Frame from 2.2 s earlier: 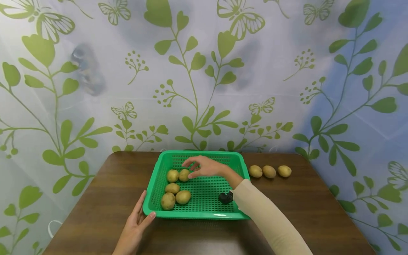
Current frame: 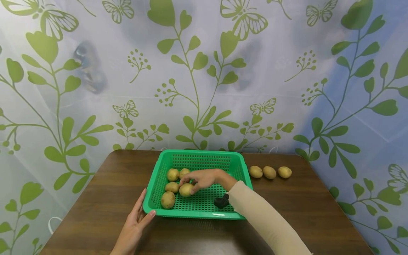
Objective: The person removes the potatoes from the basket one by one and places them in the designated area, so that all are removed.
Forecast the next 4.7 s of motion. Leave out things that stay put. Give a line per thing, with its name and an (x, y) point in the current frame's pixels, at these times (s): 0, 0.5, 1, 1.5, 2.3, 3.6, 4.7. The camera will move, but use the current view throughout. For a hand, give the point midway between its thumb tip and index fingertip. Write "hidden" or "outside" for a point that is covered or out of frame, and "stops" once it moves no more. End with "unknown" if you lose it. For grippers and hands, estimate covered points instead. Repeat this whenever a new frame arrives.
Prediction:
oval yellow potato: (186, 190) (185, 186) (191, 183) (202, 180) (219, 176) (241, 168) (260, 177)
right hand: (187, 191) (186, 187) (192, 184) (203, 182) (220, 178) (243, 169) (262, 177)

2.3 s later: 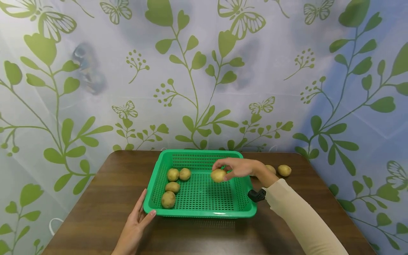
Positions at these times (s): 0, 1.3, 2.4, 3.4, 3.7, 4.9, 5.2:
oval yellow potato: (219, 175) (241, 167) (260, 176) (260, 187) stops
right hand: (220, 177) (242, 167) (262, 175) (262, 187) (262, 186) (261, 173) (256, 170)

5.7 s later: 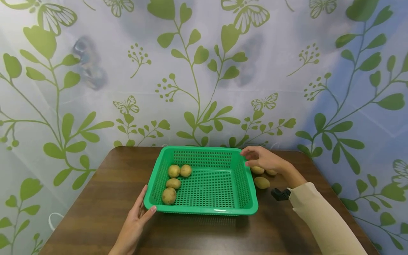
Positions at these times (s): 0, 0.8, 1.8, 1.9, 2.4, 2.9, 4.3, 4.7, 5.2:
round tan potato: (186, 171) (186, 171) (186, 171) (186, 171) (186, 171) (187, 174) (195, 169) (200, 167) (208, 165)
right hand: (246, 160) (224, 158) (197, 163) (194, 165) (186, 170) (188, 176) (196, 171) (202, 169) (209, 168)

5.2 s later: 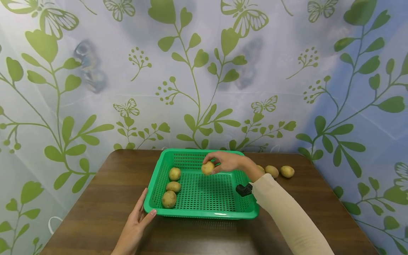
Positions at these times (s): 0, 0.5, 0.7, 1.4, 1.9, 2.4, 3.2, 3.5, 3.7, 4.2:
round tan potato: (208, 168) (218, 165) (222, 164) (239, 163) (250, 163) (261, 167) (275, 181) (278, 184) stops
right hand: (210, 170) (220, 167) (224, 166) (240, 164) (252, 164) (264, 167) (278, 181) (281, 184) stops

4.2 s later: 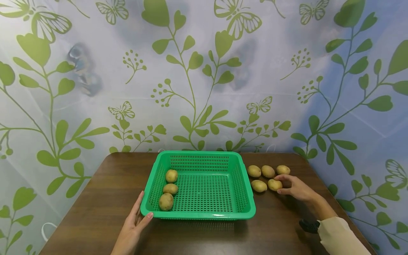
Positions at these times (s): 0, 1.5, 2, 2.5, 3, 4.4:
right hand: (278, 186) (258, 168) (247, 166) (239, 162) (228, 162) (187, 173)

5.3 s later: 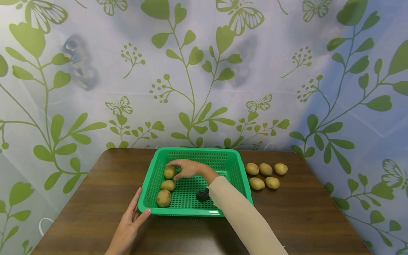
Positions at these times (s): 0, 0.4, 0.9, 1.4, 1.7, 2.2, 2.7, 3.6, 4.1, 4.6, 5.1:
round yellow potato: (170, 172) (173, 174) (178, 175) (178, 173) (182, 172) (192, 168) (202, 168) (228, 161) (244, 160) (260, 162) (269, 166)
right hand: (171, 174) (175, 176) (178, 178) (178, 175) (182, 175) (192, 171) (202, 170) (229, 163) (244, 160) (261, 163) (270, 165)

